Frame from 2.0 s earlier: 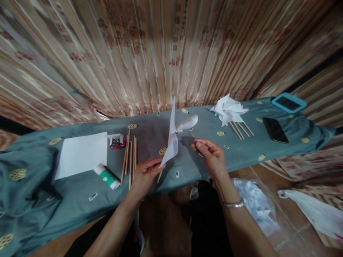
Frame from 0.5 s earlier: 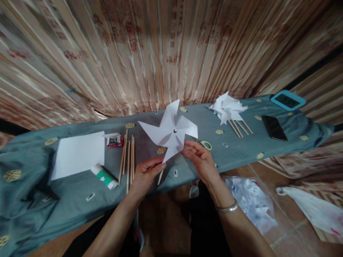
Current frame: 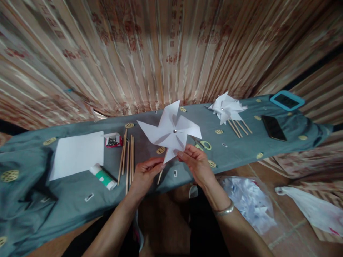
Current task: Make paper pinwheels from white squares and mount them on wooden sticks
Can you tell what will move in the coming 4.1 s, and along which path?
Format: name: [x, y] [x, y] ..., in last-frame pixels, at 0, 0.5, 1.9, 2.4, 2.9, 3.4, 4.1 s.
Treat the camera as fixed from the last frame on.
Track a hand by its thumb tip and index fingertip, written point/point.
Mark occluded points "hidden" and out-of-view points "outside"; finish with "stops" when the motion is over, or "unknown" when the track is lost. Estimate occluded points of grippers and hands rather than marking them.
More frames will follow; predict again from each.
white paper pinwheel on a wooden stick: [174, 132] [175, 132] [174, 132] [178, 135] [174, 139] [179, 136] [178, 133]
right hand: [177, 154]/[178, 148] [169, 160]/[169, 157] [197, 145]/[198, 139] [190, 147]/[190, 140] [183, 158]/[181, 162] [192, 146]/[190, 139] [173, 163]/[173, 164]

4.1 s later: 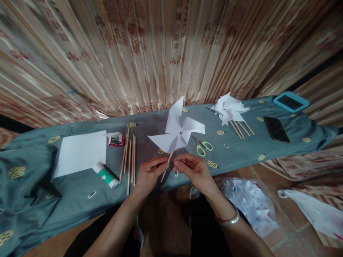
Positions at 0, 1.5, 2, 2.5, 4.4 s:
white paper pinwheel on a wooden stick: [180, 133] [224, 109] [221, 112] stops
left hand: [170, 164]/[170, 161] [170, 169]/[169, 160] [169, 173]/[171, 164] [176, 175]/[179, 167] [205, 208]/[206, 208]
right hand: [174, 163]/[174, 164] [229, 122]/[231, 124] [222, 124]/[229, 127] [218, 123]/[222, 130] [84, 173]/[90, 173]

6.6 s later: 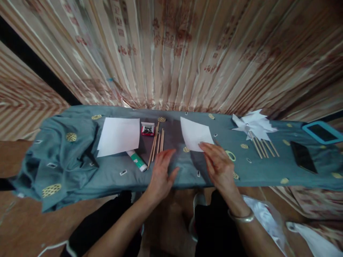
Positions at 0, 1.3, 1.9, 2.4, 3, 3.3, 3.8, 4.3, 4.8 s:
white paper square: [196, 134] [200, 158] [191, 164] [190, 161] [185, 160] stops
left hand: [175, 166]/[175, 150] [186, 160]/[184, 159] [181, 168]/[176, 152] [180, 174]/[183, 159] [185, 189]/[191, 174] [186, 190]/[191, 173] [186, 191]/[189, 173] [184, 190]/[189, 173] [180, 188]/[187, 174]
right hand: [206, 155]/[199, 145] [232, 160]/[236, 147] [209, 179]/[199, 173] [196, 161]/[196, 150] [194, 158]/[191, 152] [193, 158]/[191, 152] [194, 168]/[199, 152] [211, 164]/[209, 153] [215, 165]/[209, 155]

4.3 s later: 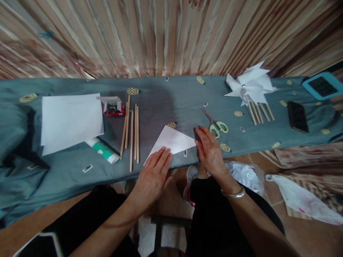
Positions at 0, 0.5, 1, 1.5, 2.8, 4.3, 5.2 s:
white paper square: [171, 141] [168, 142] [174, 140] [173, 143] [185, 129] [178, 147] [179, 143]
left hand: [169, 174]/[172, 156] [163, 173]/[170, 157] [166, 170]/[175, 154] [151, 178]/[161, 162] [165, 161]/[171, 141] [172, 168]/[175, 163] [174, 166]/[181, 152]
right hand: [197, 142]/[195, 129] [203, 142]/[195, 131] [186, 145]/[193, 129] [194, 143]/[194, 130] [204, 141]/[200, 140] [195, 155]/[191, 151] [187, 143]/[185, 138]

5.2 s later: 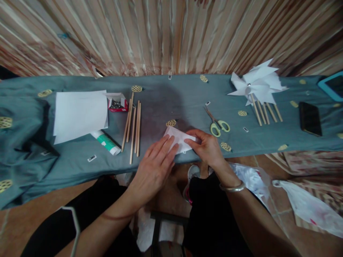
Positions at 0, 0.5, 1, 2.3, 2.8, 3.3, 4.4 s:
white paper square: [178, 140] [176, 138] [176, 138] [180, 140] [178, 141] [174, 144] [175, 132]
left hand: [171, 161]/[179, 147] [175, 167]/[180, 150] [176, 168]/[180, 150] [173, 170]/[179, 150] [162, 172]/[170, 154] [144, 184]/[149, 167] [149, 135]/[146, 125]
right hand: [186, 140]/[184, 135] [185, 138]/[183, 133] [184, 137]/[183, 132] [209, 144]/[206, 129] [192, 158]/[183, 149] [194, 158]/[183, 149] [195, 134]/[194, 121]

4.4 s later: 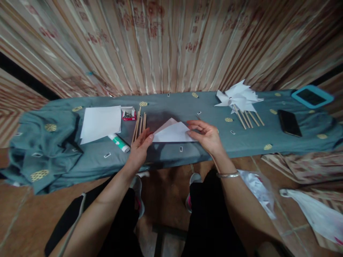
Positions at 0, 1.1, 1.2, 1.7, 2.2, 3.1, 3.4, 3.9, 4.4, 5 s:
white paper square: [173, 132] [165, 114] [167, 113] [156, 117] [137, 101] [152, 103] [152, 102] [153, 103] [154, 103] [154, 106]
green-handled scissors: hidden [206, 127] [206, 128] [191, 129] [176, 138] [173, 147] stops
left hand: [153, 134]/[151, 129] [154, 120]/[154, 115] [156, 117]/[154, 113] [144, 115]/[142, 110] [125, 112]/[122, 105] [140, 112]/[138, 108] stops
right hand: [187, 132]/[187, 124] [208, 131]/[207, 127] [208, 133]/[207, 129] [193, 135]/[191, 130] [177, 139]/[167, 138] [173, 155]/[164, 143] [173, 155]/[165, 144] [173, 155]/[165, 143] [173, 154]/[165, 143] [171, 157]/[165, 145]

